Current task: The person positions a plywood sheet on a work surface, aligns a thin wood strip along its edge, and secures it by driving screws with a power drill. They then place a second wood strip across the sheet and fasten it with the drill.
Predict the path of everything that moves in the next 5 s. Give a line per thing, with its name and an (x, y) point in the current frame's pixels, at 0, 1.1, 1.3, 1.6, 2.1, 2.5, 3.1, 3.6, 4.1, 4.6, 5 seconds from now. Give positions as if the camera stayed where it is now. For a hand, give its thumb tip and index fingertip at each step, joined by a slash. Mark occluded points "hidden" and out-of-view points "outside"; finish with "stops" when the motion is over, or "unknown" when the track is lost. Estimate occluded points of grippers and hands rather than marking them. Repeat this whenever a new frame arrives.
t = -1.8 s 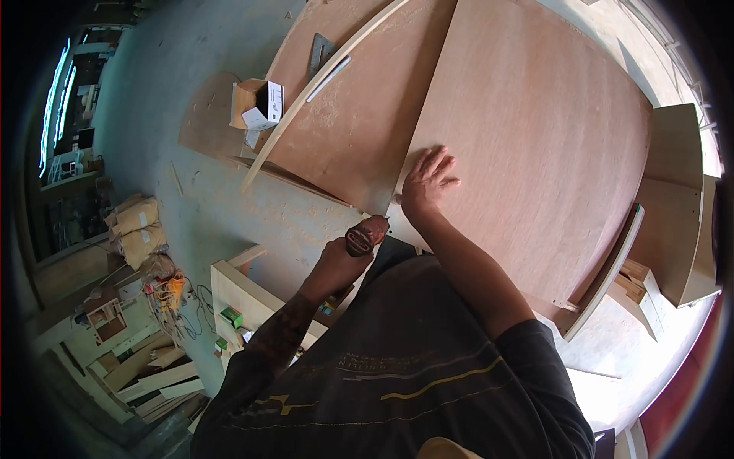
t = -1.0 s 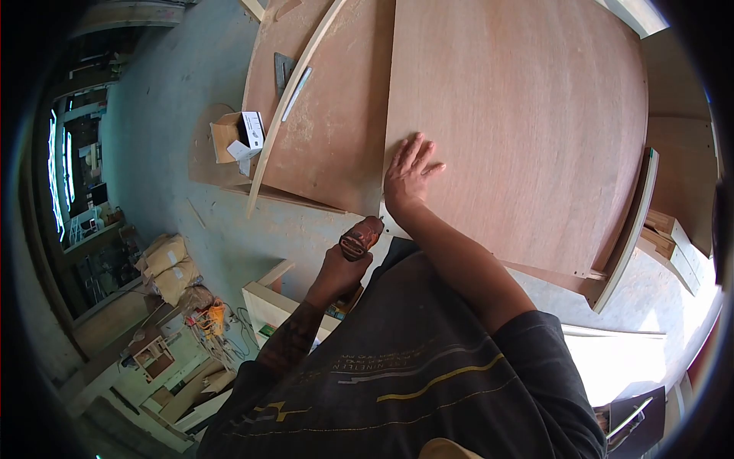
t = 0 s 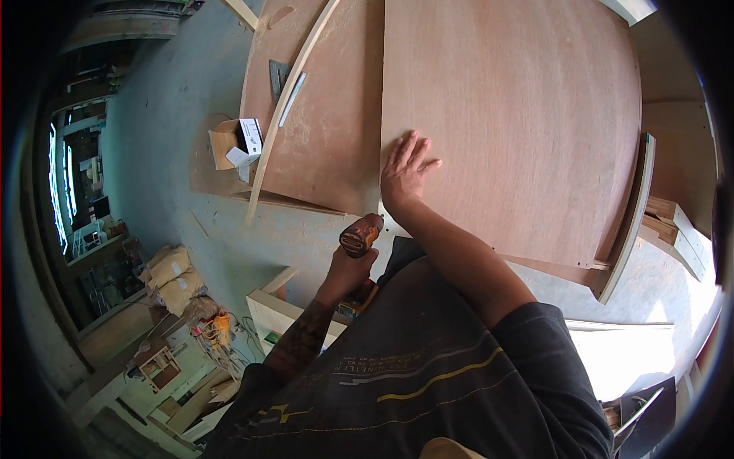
yellow and red cordless drill: (360, 238) (275, 159) (279, 161) (291, 162) (274, 160) (274, 160) (274, 160) (274, 160) (274, 160) (274, 154) (283, 75)
small black screw: hidden hidden hidden hidden hidden hidden hidden (241, 111) (248, 112) (258, 119) (313, 27)
left hand: (376, 252)/(369, 255) (289, 156)/(279, 147) (294, 159)/(290, 155) (304, 165)/(299, 155) (226, 145)/(224, 137) (245, 139)/(244, 142) (233, 131)/(236, 132) (237, 109)/(246, 112) (246, 114)/(253, 120) (287, 171)/(273, 149) (292, 80)/(297, 72)
right hand: (395, 174)/(403, 139) (373, 100)/(401, 70) (376, 42)/(392, 18) (384, 10)/outside (386, 5)/outside (392, 7)/outside (390, 6)/outside stops

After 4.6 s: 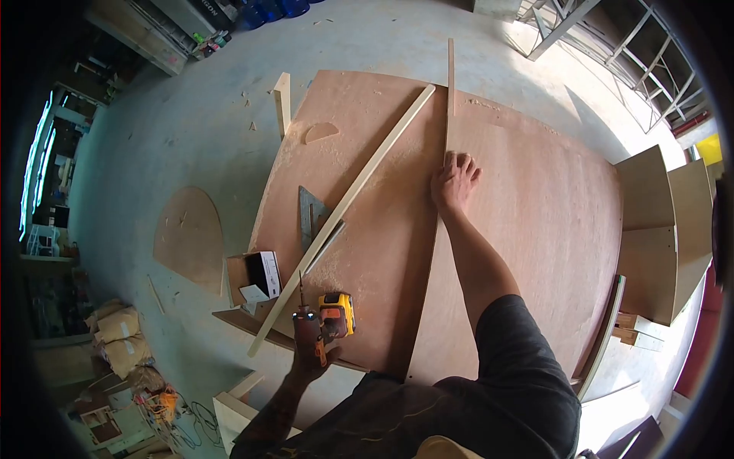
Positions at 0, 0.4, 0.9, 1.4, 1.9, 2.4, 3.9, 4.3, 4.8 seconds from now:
yellow and red cordless drill: (321, 324) (352, 247) (412, 150) (420, 144) (418, 143) (426, 123) (428, 128) (392, 171) (354, 284)
small black screw: (300, 277) (391, 195) (457, 124) (460, 122) (461, 123) (467, 122) hidden hidden hidden
left hand: (337, 345)/(318, 317) (364, 258)/(364, 244) (431, 139)/(429, 145) (441, 133)/(435, 138) (441, 135)/(434, 140) (454, 120)/(446, 122) (452, 127)/(444, 128) (406, 185)/(399, 183) (358, 301)/(355, 280)
right hand: (444, 170)/(452, 154) (444, 169)/(454, 152) (444, 170)/(456, 152) (444, 170)/(456, 154) (443, 170)/(454, 153) (443, 170)/(454, 154) (444, 170)/(455, 153) (445, 168)/(455, 153) (455, 208)/(458, 197)

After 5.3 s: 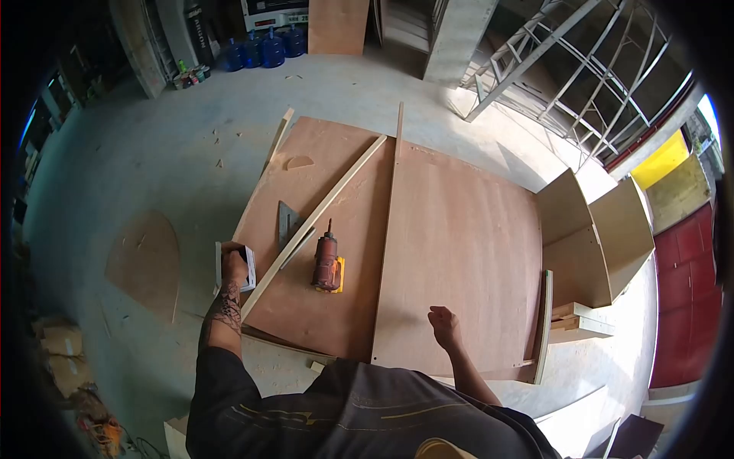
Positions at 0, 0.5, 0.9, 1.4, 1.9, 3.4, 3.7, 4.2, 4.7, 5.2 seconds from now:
yellow and red cordless drill: (328, 263) (328, 263) (328, 263) (328, 263) (337, 262) (365, 247) (370, 249) (370, 254) (370, 256) (344, 263)
large plywood sheet: (462, 252) (462, 252) (462, 252) (462, 252) (462, 252) (462, 252) (462, 252) (462, 252) (462, 252) (452, 270)
small black screw: hidden hidden (273, 266) hidden hidden hidden hidden hidden hidden (393, 245)
left hand: (239, 258)/(238, 257) (237, 263)/(235, 261) (271, 272)/(270, 273) (334, 303)/(325, 293) (349, 272)/(342, 271) (380, 248)/(368, 252) (383, 251)/(372, 254) (384, 253)/(372, 257) (384, 253)/(375, 258) (353, 265)/(348, 270)
right hand: (431, 313)/(433, 308) (407, 321)/(409, 315) (388, 315)/(389, 309) (375, 295)/(374, 299) (397, 251)/(399, 235) (382, 259)/(406, 232) (381, 259)/(406, 231) (380, 258)/(405, 231) (442, 283)/(456, 274) (511, 354)/(529, 357)

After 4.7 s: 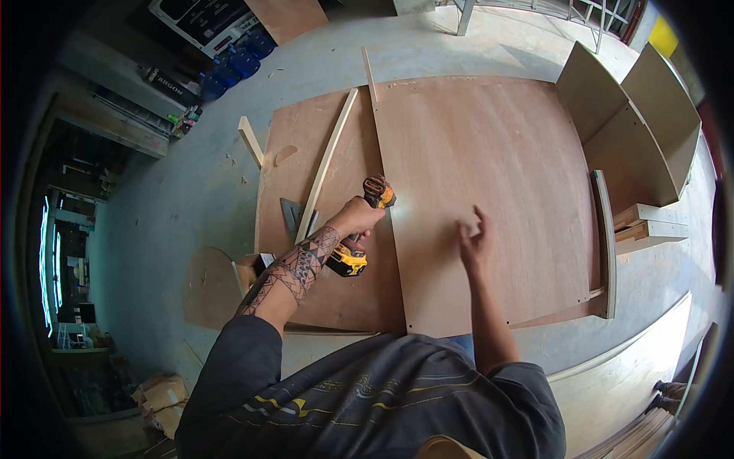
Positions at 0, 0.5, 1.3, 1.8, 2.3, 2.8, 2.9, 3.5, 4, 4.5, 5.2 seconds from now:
yellow and red cordless drill: (362, 224) (342, 240) (321, 274) stops
large plywood sheet: (491, 204) (490, 200) (481, 198) (476, 201) (470, 213) (483, 211) (482, 210) (456, 199) (453, 197) stops
long thin wood strip: (307, 213) (307, 213) (315, 205) (307, 211) (371, 174) (417, 151) (428, 143) (395, 131) (465, 148) (527, 163) (531, 185)
thin wood edge strip: (370, 81) (370, 81) (372, 76) (373, 73) (374, 70) (391, 71) (391, 71) (359, 67) (380, 62) (370, 66) (370, 66)
left hand: (379, 214)/(371, 223) (354, 237)/(353, 244) (286, 314)/(267, 306) (275, 329)/(267, 332) (349, 334)/(349, 336) (391, 296)/(384, 298) (392, 299)/(382, 297) (380, 284)/(370, 281) (480, 260)/(467, 259) (549, 234)/(538, 223) (544, 261)/(546, 252)
right hand: (462, 224)/(478, 209) (575, 285)/(598, 284) (559, 306)/(573, 315) (557, 300)/(576, 306) (563, 284)/(571, 306) (563, 283)/(568, 301) (564, 280)/(569, 298) (545, 258)/(549, 277) (538, 270)/(547, 271) (561, 298)/(565, 289) (544, 310)/(550, 293)

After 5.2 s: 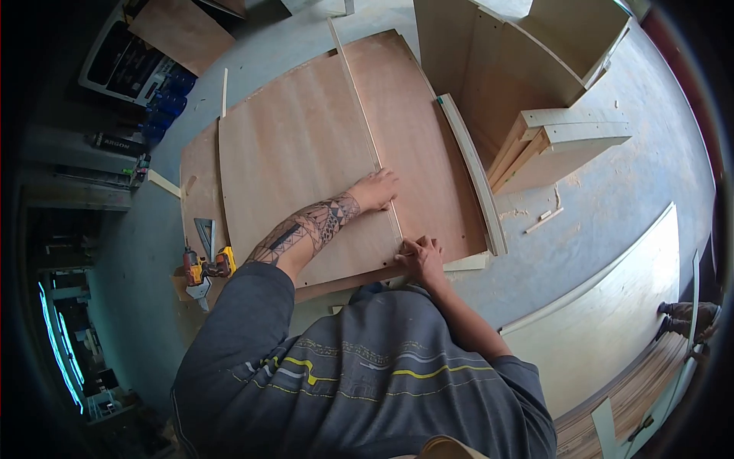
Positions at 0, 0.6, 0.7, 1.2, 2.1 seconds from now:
left hand: (387, 208)/(389, 199) (391, 211)/(392, 206) (392, 212)/(392, 207) (385, 223)/(386, 196) (385, 202)/(379, 172)
right hand: (402, 258)/(407, 239) (411, 261)/(405, 252) stops

